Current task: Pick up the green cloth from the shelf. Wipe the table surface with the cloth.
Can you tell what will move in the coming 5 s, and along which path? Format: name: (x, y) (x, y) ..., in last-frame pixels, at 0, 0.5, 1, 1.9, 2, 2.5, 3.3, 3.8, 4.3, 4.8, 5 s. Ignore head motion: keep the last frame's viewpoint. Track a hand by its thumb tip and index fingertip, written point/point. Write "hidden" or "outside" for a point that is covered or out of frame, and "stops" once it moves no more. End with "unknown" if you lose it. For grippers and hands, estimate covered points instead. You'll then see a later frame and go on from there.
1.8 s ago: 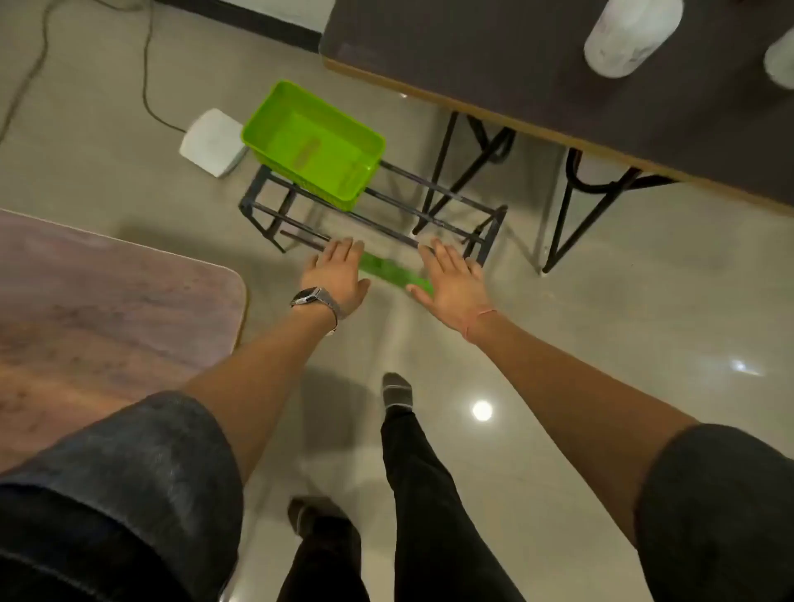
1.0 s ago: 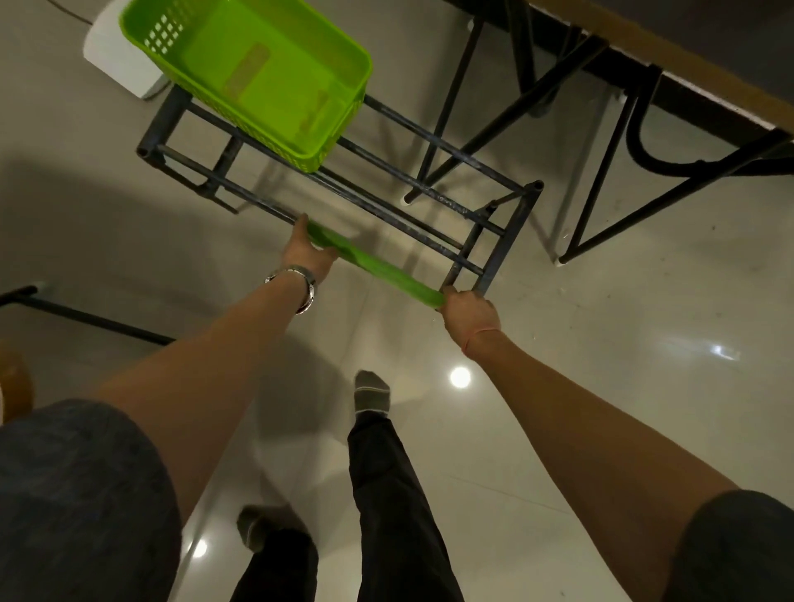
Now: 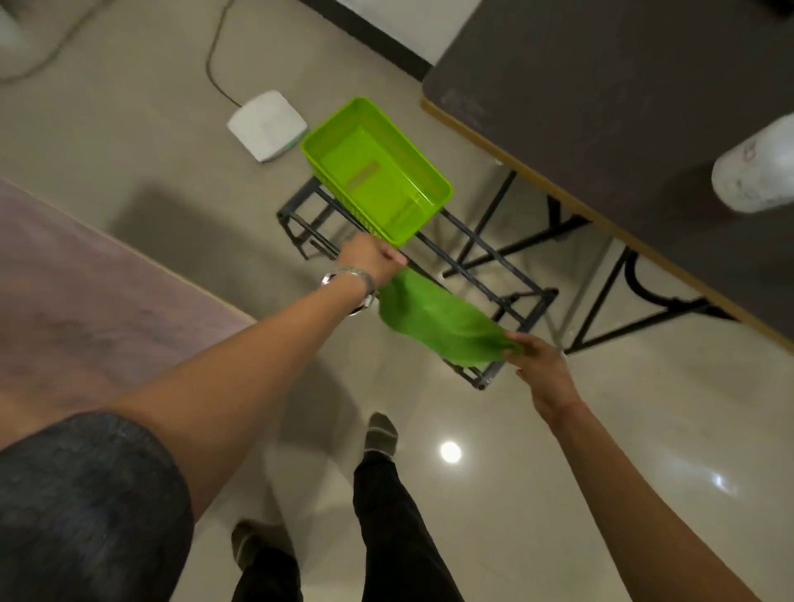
green cloth: (444, 321) (127, 122) outside (30, 415) (21, 442) (145, 400) (104, 518) outside (70, 409) outside outside
left hand: (401, 260)/(404, 260) outside outside outside outside outside outside outside outside outside outside
right hand: (507, 356)/(503, 337) (342, 106)/(338, 87) (33, 245)/(10, 229) outside outside (108, 364)/(113, 283) (75, 496)/(68, 409) outside (36, 406)/(69, 329) outside outside

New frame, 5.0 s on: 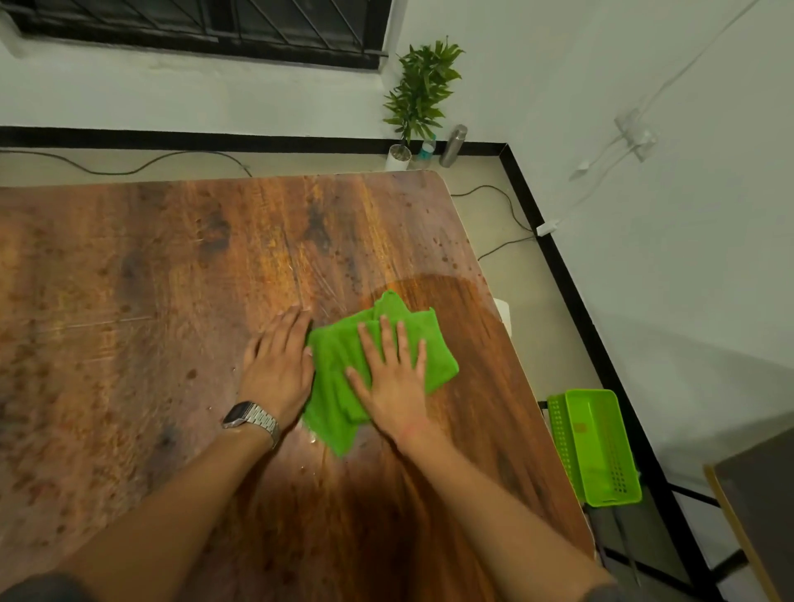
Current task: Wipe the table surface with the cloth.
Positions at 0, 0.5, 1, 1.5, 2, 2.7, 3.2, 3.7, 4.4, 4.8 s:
green cloth: (375, 366) (451, 345) (371, 289) (422, 267) (345, 233) (402, 198) (289, 271) (373, 223) (210, 353) (343, 266)
left hand: (308, 347)/(305, 314) (315, 343)/(303, 308) (305, 326)/(292, 292) (314, 312)/(300, 277) (315, 314)/(300, 280) (314, 311)/(300, 275) (275, 290)/(260, 259) (261, 312)/(254, 287) (166, 330)/(150, 302) (187, 336)/(180, 302)
right hand: (349, 367)/(367, 327) (450, 323)/(471, 296) (354, 288)/(371, 256) (421, 246)/(442, 224) (339, 234)/(341, 207) (386, 183)/(393, 164) (296, 281)/(286, 251) (357, 206)/(363, 183) (228, 356)/(202, 321) (333, 250)/(340, 223)

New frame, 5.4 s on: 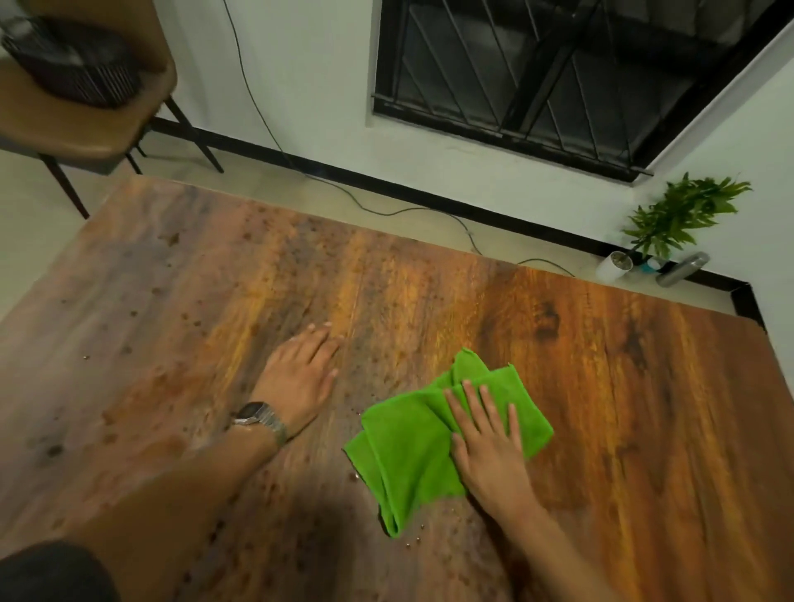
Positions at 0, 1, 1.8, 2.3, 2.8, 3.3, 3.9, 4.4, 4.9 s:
green cloth: (442, 433) (382, 285) (394, 275) (285, 324) (378, 274) (167, 306) (280, 255) (121, 266) (299, 257)
left hand: (333, 369)/(333, 343) (284, 374)/(289, 343) (283, 372)/(285, 339) (260, 360)/(269, 346) (101, 339)/(105, 318) (71, 354)/(74, 327) (92, 352)/(82, 316) (92, 358)/(87, 337) (90, 357)/(87, 329)
right hand: (457, 434)/(454, 393) (372, 276)/(381, 250) (382, 256)/(388, 231) (296, 345)/(292, 311) (365, 256)/(375, 232) (155, 307)/(153, 276) (261, 236)/(263, 211) (110, 271)/(100, 244) (287, 239)/(295, 216)

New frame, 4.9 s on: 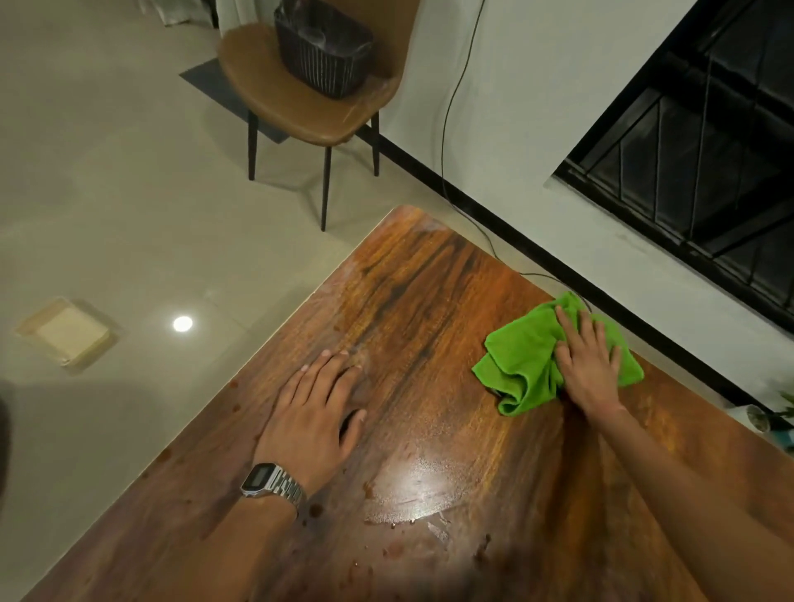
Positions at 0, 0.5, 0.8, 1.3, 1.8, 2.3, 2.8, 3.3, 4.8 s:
green cloth: (553, 355) (403, 251) (348, 308) (475, 327) (322, 341) (365, 566) outside outside outside
left hand: (360, 407)/(353, 368) (359, 408)/(350, 364) (349, 398)/(341, 349) (351, 396)/(346, 356) (279, 423)/(286, 398) (342, 600)/(342, 555) outside outside outside
right hand: (555, 336)/(556, 307) (386, 233)/(384, 205) (343, 308)/(334, 273) (478, 312)/(480, 280) (299, 348)/(292, 306) (350, 583)/(342, 524) outside outside outside

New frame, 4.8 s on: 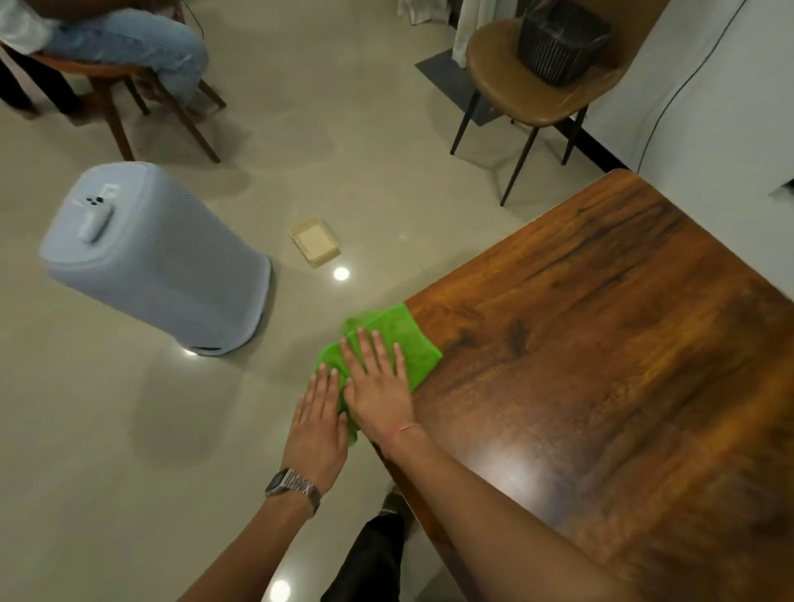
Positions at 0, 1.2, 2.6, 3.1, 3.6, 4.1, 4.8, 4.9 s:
green cloth: (372, 361) outside outside outside outside outside outside outside
left hand: (344, 416)/(336, 376) outside outside outside outside outside outside outside
right hand: (353, 385)/(352, 347) outside outside outside outside outside outside outside

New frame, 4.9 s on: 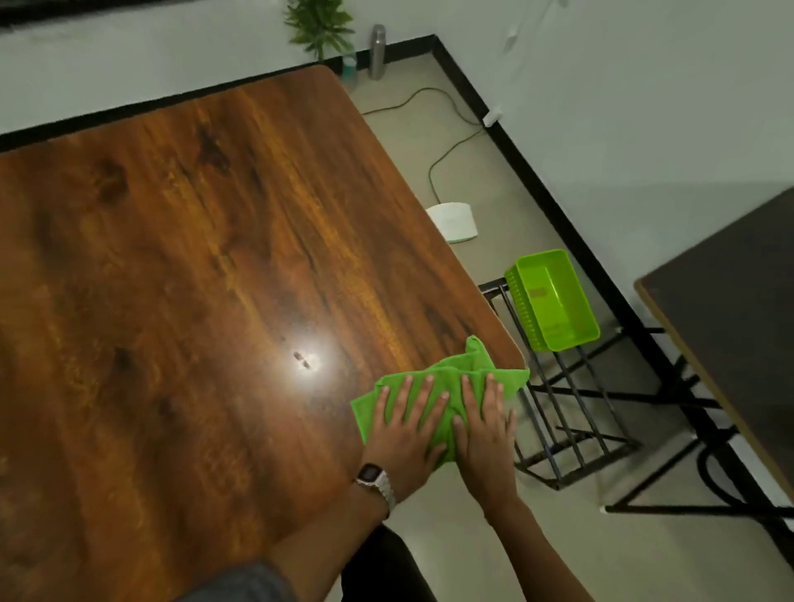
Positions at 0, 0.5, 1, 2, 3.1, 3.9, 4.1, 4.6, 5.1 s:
green cloth: (439, 403) (450, 327) (355, 166) (151, 415) outside outside outside outside (69, 364)
left hand: (440, 447)/(435, 398) (431, 339)/(425, 301) (152, 252)/(141, 229) (46, 384)/(68, 365) outside outside outside outside outside
right hand: (458, 414)/(469, 379) (468, 285)/(468, 264) (350, 129)/(358, 113) (122, 435)/(95, 411) outside outside outside outside/(29, 299) (131, 348)/(134, 315)

